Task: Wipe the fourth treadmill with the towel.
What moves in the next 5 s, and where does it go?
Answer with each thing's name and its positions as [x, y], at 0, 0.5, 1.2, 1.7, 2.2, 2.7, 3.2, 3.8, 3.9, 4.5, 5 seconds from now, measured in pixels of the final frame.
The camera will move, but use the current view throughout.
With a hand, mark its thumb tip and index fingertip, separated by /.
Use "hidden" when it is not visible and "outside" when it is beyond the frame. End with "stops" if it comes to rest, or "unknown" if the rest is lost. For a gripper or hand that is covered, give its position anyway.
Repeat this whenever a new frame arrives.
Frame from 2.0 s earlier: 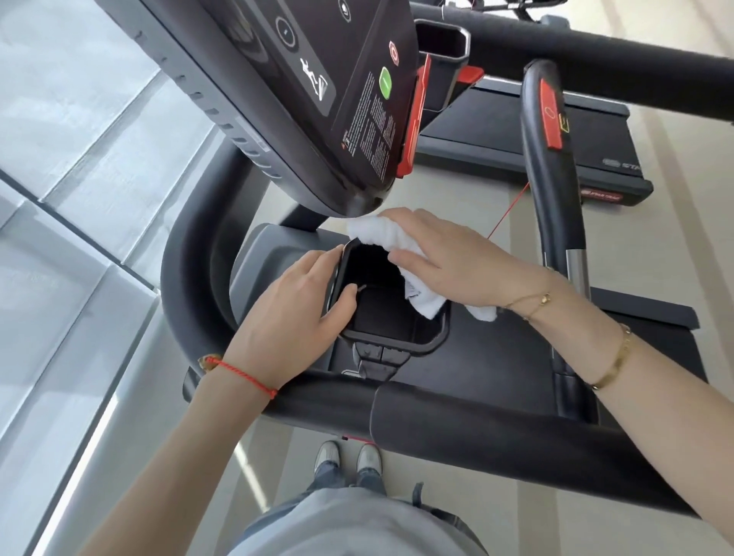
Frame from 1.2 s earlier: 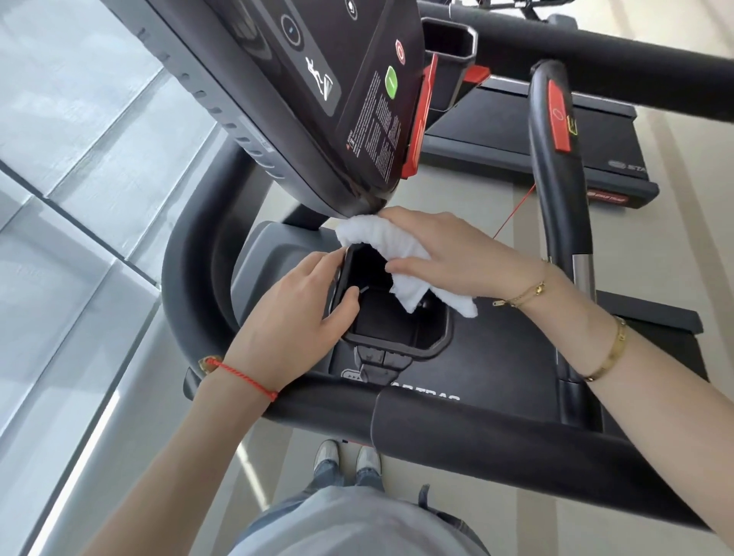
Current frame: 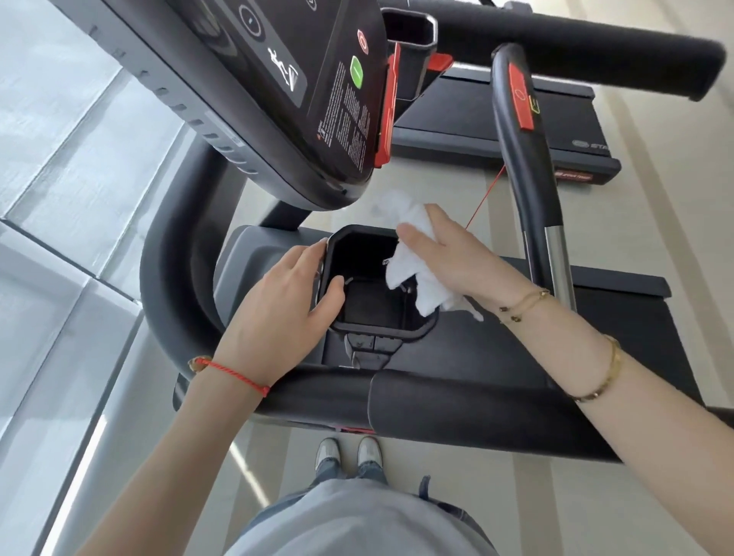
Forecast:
white towel: [413, 254] [420, 257] [359, 327] [358, 319] [368, 317] [412, 316] [424, 276] [395, 253] [379, 242] [386, 249] [407, 259]
left hand: [340, 276]/[332, 238] [342, 277]/[334, 241] [318, 254]/[329, 226] [319, 256]/[329, 227] [323, 258]/[332, 225] [333, 270]/[336, 226] [336, 275]/[332, 224] [337, 275]/[331, 229] stops
right hand: [400, 222]/[406, 218] [407, 228]/[405, 213] [344, 340]/[337, 286] [342, 328]/[373, 316] [349, 321]/[387, 319] [413, 331]/[432, 258] [409, 284]/[426, 231] [398, 251]/[384, 217] [375, 243]/[371, 215] [373, 246]/[378, 218] [396, 259]/[403, 219]

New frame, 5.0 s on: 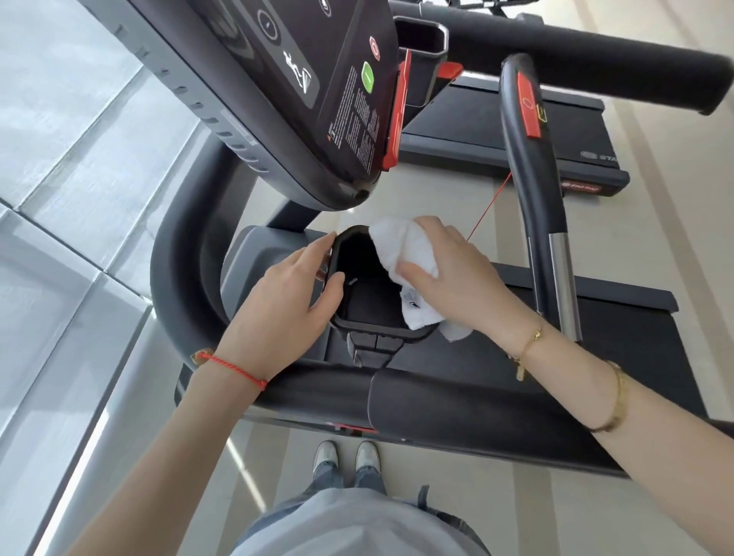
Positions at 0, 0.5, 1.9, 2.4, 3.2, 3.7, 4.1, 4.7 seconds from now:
white towel: [411, 261] [415, 270] [413, 260] [421, 269] [352, 334] [338, 310] [323, 286] [374, 312]
left hand: [341, 274]/[337, 229] [340, 273]/[338, 230] [338, 274]/[337, 229] [340, 272]/[337, 232] [319, 237]/[346, 233] [315, 232]/[342, 228] [311, 231]/[334, 218] [338, 268]/[340, 225]
right hand: [399, 261]/[408, 221] [403, 271]/[429, 220] [398, 262]/[417, 246] [409, 267]/[423, 245] [322, 341]/[362, 318] [309, 300]/[357, 323] [316, 260]/[343, 275] [368, 317]/[420, 266]

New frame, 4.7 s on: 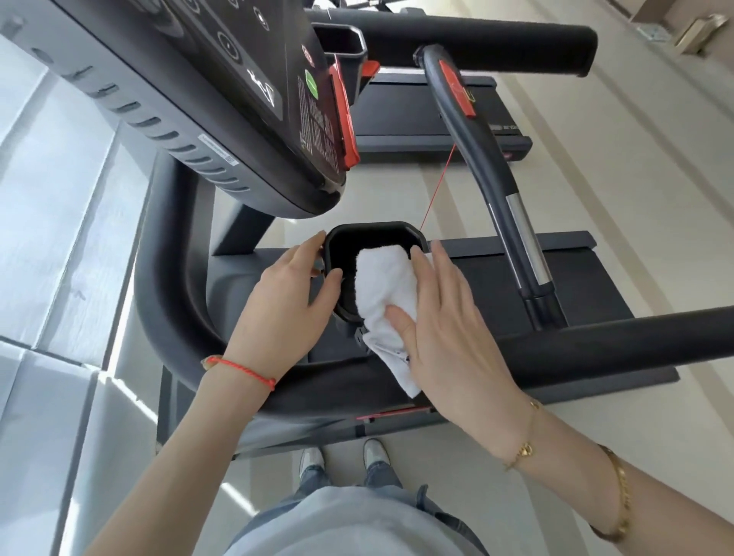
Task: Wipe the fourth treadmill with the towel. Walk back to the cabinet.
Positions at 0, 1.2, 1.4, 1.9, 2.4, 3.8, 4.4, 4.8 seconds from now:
white towel: [387, 300] [367, 239] [358, 240] [417, 259] [472, 385] outside outside outside
left hand: [337, 270]/[326, 229] [339, 273]/[329, 238] [339, 275]/[326, 241] [346, 283]/[330, 243] [399, 336]/[400, 308] [731, 331]/[717, 314] outside outside
right hand: [387, 304]/[414, 249] [360, 240]/[357, 209] [350, 243]/[353, 211] [406, 260]/[414, 253] [462, 379]/[442, 357] outside outside outside

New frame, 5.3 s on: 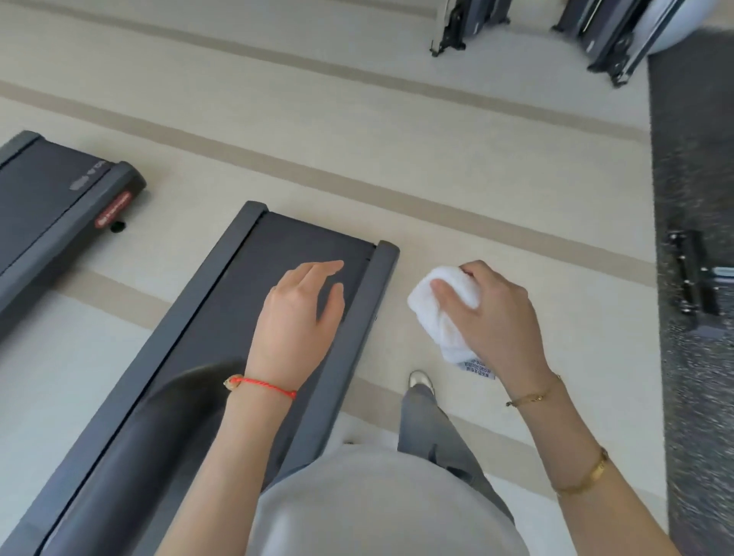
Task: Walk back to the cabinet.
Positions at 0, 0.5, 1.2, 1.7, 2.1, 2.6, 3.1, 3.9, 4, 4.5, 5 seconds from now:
white towel: [444, 312] [535, 190] [508, 55] outside outside outside outside outside outside outside outside
left hand: [334, 289]/[339, 266] [427, 163]/[427, 152] [432, 34]/[431, 30] outside outside outside outside outside outside outside outside
right hand: [441, 282]/[453, 284] [535, 167]/[540, 172] [504, 36]/[510, 44] outside outside outside outside outside outside outside outside

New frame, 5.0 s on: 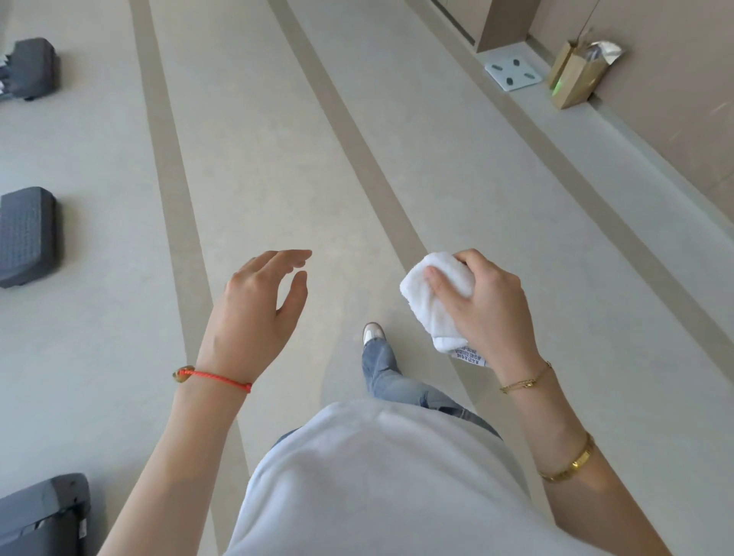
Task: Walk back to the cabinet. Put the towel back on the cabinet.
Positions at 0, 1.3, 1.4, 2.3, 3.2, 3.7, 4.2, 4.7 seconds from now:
white towel: [437, 299] outside outside outside outside outside outside outside
left hand: [296, 276]/[307, 258] outside outside outside outside outside outside outside
right hand: [432, 271]/[449, 277] outside outside outside outside outside outside outside

